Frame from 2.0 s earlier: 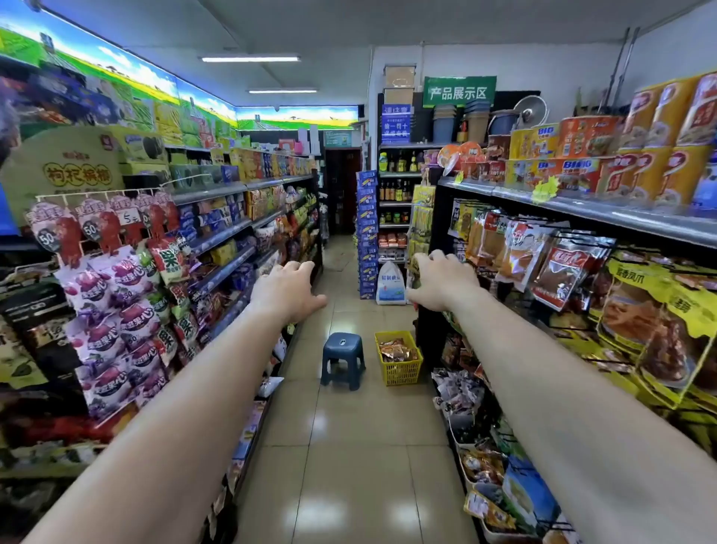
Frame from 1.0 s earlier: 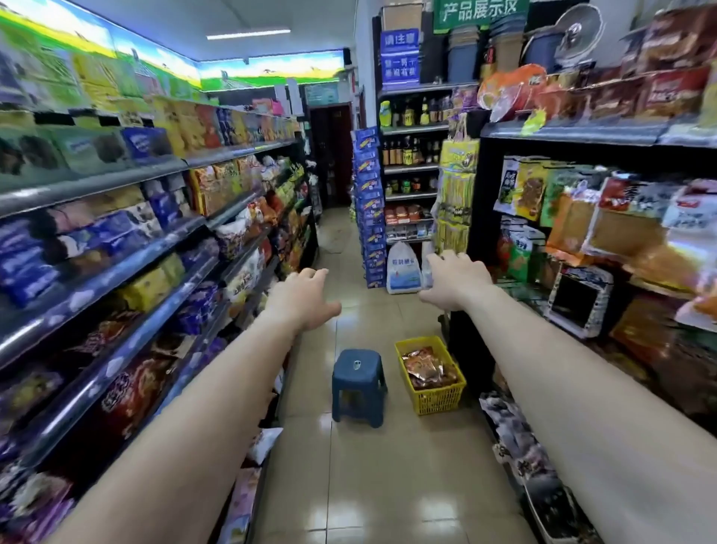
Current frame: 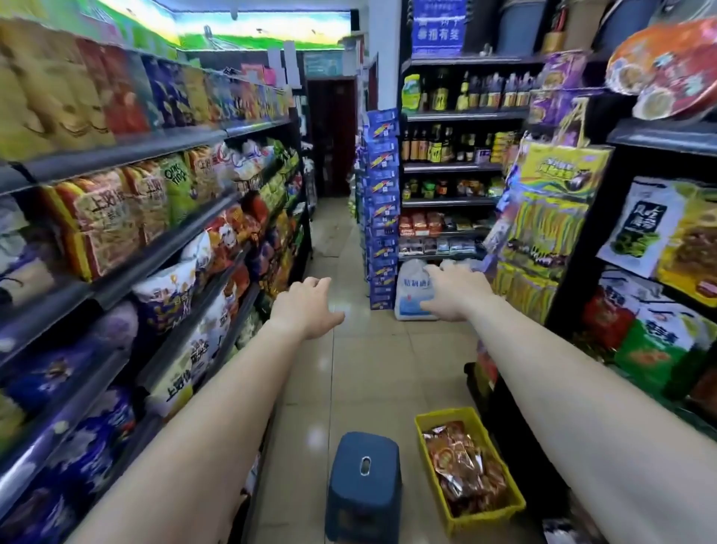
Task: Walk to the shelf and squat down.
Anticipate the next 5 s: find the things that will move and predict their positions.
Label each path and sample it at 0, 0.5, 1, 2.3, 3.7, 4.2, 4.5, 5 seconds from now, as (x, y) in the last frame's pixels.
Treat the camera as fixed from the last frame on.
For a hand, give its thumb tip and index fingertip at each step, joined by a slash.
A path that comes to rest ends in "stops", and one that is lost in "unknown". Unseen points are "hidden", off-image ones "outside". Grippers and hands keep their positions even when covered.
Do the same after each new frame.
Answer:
left hand: (343, 311)/(327, 278) (361, 259)/(351, 240) (375, 224)/(367, 212) (377, 188)/(377, 181) (446, 210)/(463, 205) (460, 241)/(483, 237) (476, 261)/(500, 258) (526, 283)/(553, 284)
right hand: (421, 303)/(428, 274) (410, 254)/(416, 238) (417, 219)/(422, 209) (398, 186)/(407, 178) (447, 216)/(467, 212) (457, 249)/(479, 251) (479, 271)/(503, 276) (528, 291)/(560, 298)

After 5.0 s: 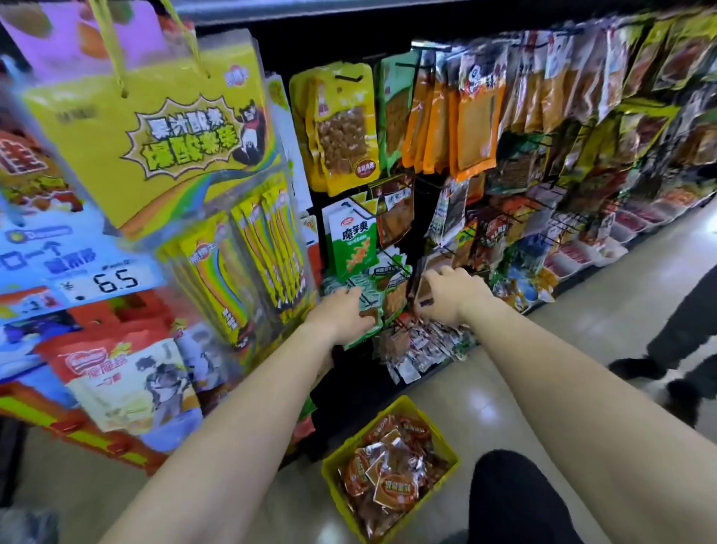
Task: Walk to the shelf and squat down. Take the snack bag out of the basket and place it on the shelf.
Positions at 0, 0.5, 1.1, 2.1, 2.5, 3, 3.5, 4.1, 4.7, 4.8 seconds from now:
orange snack bag: hidden hidden (398, 480) (398, 480) (406, 469) (396, 459) (397, 434) (389, 427) (394, 414) (393, 415)
left hand: (375, 317)/(359, 284) (385, 346)/(366, 330) (389, 437)/(369, 423) (375, 467)/(375, 469) (373, 464)/(365, 466) (369, 456)/(370, 458) (377, 466)/(368, 456) (380, 450)/(377, 451) (379, 423)/(378, 426) (379, 422)/(379, 425)
right hand: (418, 308)/(427, 272) (401, 332)/(397, 309) (410, 420)/(402, 401) (406, 457)/(395, 438) (419, 453)/(408, 432) (402, 447)/(401, 439) (403, 431)/(404, 422) (397, 423)/(395, 422) (401, 410)/(401, 412) (398, 408)/(398, 410)

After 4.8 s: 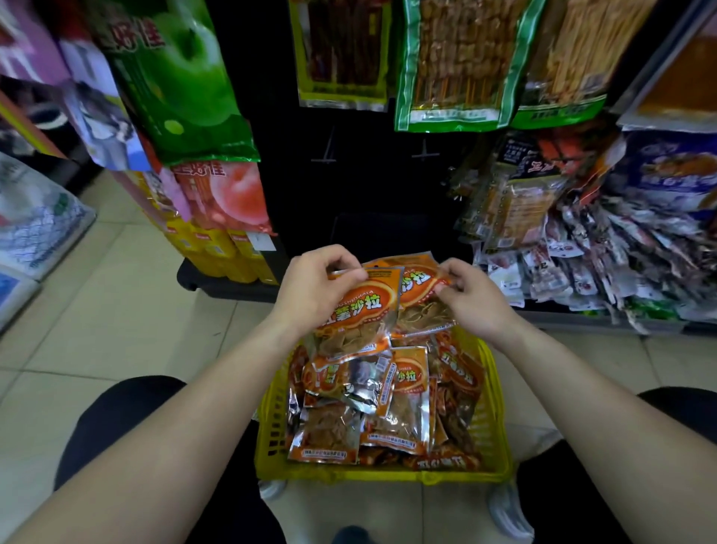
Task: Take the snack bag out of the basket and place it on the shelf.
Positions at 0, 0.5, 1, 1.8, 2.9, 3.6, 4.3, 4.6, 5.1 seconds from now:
orange snack bag: (417, 295) (412, 251) (406, 241) (391, 280) (353, 208) (356, 194) stops
orange snack bag: (356, 314) (369, 287) (367, 277) (355, 301) hidden hidden hidden hidden hidden
left hand: (366, 269)/(362, 274) (370, 251)/(367, 254) (369, 242)/(366, 241) (364, 251)/(359, 247) (363, 243)/(357, 233) (363, 236)/(354, 214) (351, 299)/(343, 280) (360, 366)/(349, 345) (356, 402)/(356, 367)
right hand: (435, 283)/(431, 284) (421, 240)/(424, 256) (421, 237)/(407, 245) (407, 262)/(401, 261) (367, 203)/(369, 199) (378, 213)/(385, 211) (411, 288)/(412, 279) (415, 354)/(413, 339) (374, 377)/(385, 344)

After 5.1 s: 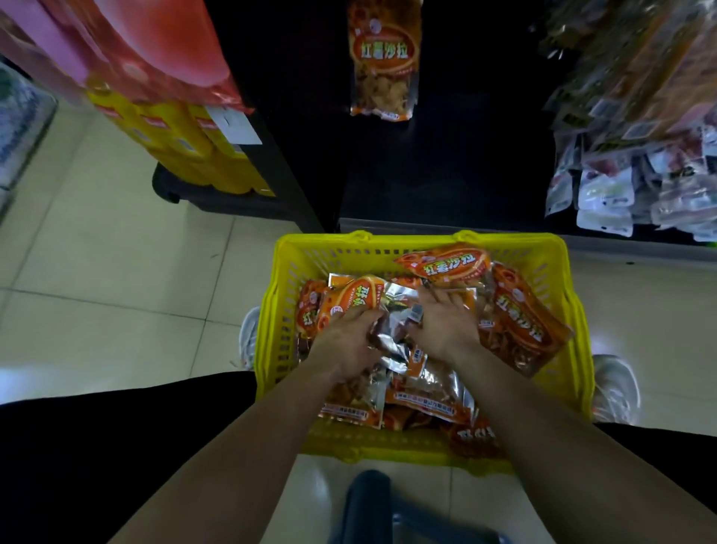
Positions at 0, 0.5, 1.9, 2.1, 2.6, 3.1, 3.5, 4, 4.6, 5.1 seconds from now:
orange snack bag: (375, 317) (396, 343) (431, 285) (434, 298) (377, 321) (350, 294) (366, 246) (352, 205) (377, 242) hidden
orange snack bag: (431, 381) (431, 381) (431, 381) (431, 381) (442, 362) (469, 318) (548, 374) (495, 291) (444, 241) (471, 188)
left hand: (381, 356)/(382, 311) (381, 336)/(357, 296) (381, 291)/(366, 249) (374, 266)/(371, 272) (339, 268)/(334, 265) (314, 237)/(315, 242) (342, 215)/(359, 226) (395, 213)/(368, 187) (401, 183)/(406, 177) (369, 188)/(359, 170)
right hand: (404, 325)/(420, 282) (411, 336)/(422, 312) (441, 269)/(444, 256) (455, 267)/(458, 263) (450, 336)/(472, 283) (477, 257)/(475, 247) (503, 239)/(499, 237) (481, 170)/(530, 141) (441, 184)/(437, 166) (484, 123)/(485, 127)

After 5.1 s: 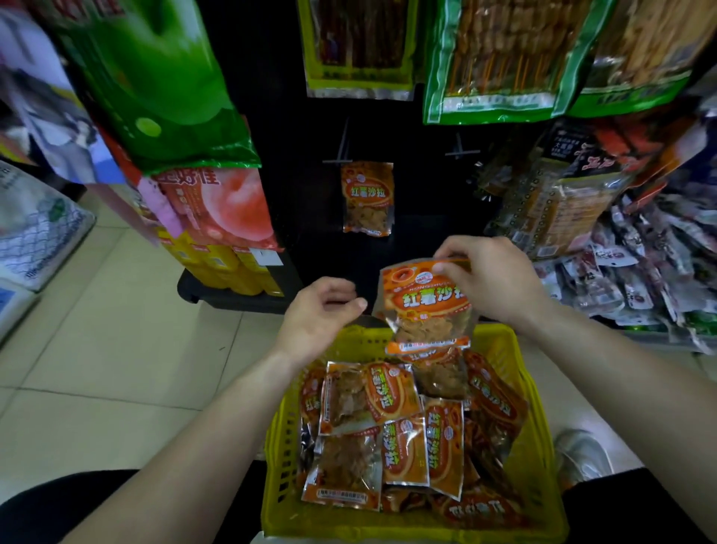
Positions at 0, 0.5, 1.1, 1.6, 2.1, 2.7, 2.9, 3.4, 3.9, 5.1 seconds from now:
orange snack bag: (426, 305) (396, 238) (361, 212) (363, 206) (365, 222) stops
orange snack bag: (370, 396) (370, 396) (370, 396) (370, 396) (370, 396) (370, 396) (374, 396) (387, 402) (385, 387) (343, 335)
left hand: (364, 301)/(356, 288) (379, 272)/(378, 268) (380, 245)/(366, 223) (372, 242)/(365, 218) (367, 265)/(363, 243) (377, 392)/(367, 377) (378, 394)/(365, 381) (393, 376)/(404, 344) (388, 362)/(380, 349) (338, 318)/(349, 319)
right hand: (432, 264)/(433, 265) (394, 207)/(396, 205) (356, 191)/(360, 175) (381, 242)/(372, 218) (402, 260)/(400, 236) (424, 380)/(418, 372) (399, 380)/(412, 387) (408, 382)/(394, 363) (419, 341)/(420, 341) (442, 331)/(437, 340)

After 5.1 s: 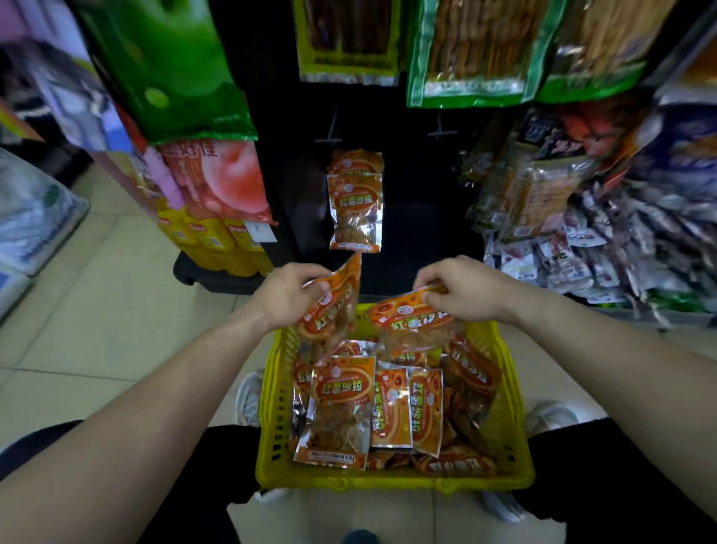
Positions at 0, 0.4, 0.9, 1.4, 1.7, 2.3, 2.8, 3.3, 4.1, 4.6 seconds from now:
orange snack bag: (333, 308) (345, 284) (397, 229) hidden hidden hidden hidden hidden hidden hidden
orange snack bag: (412, 325) (409, 301) (410, 273) (406, 271) (403, 274) (394, 279) (391, 286) (395, 282) (376, 281) (371, 239)
left hand: (327, 284)/(338, 285) (358, 259)/(376, 264) (385, 240)/(382, 231) (377, 233)/(381, 213) (376, 233)/(384, 217) (380, 241)/(394, 223) (370, 252)/(363, 248) (361, 267)/(352, 263) (347, 286)/(335, 276) (353, 266)/(347, 261)
right hand: (421, 293)/(417, 300) (416, 253)/(414, 252) (421, 221)/(445, 198) (415, 220)/(434, 227) (413, 227)/(434, 236) (398, 244)/(397, 236) (403, 226)/(408, 228) (404, 223)/(405, 225) (383, 236)/(386, 237) (369, 207)/(370, 201)

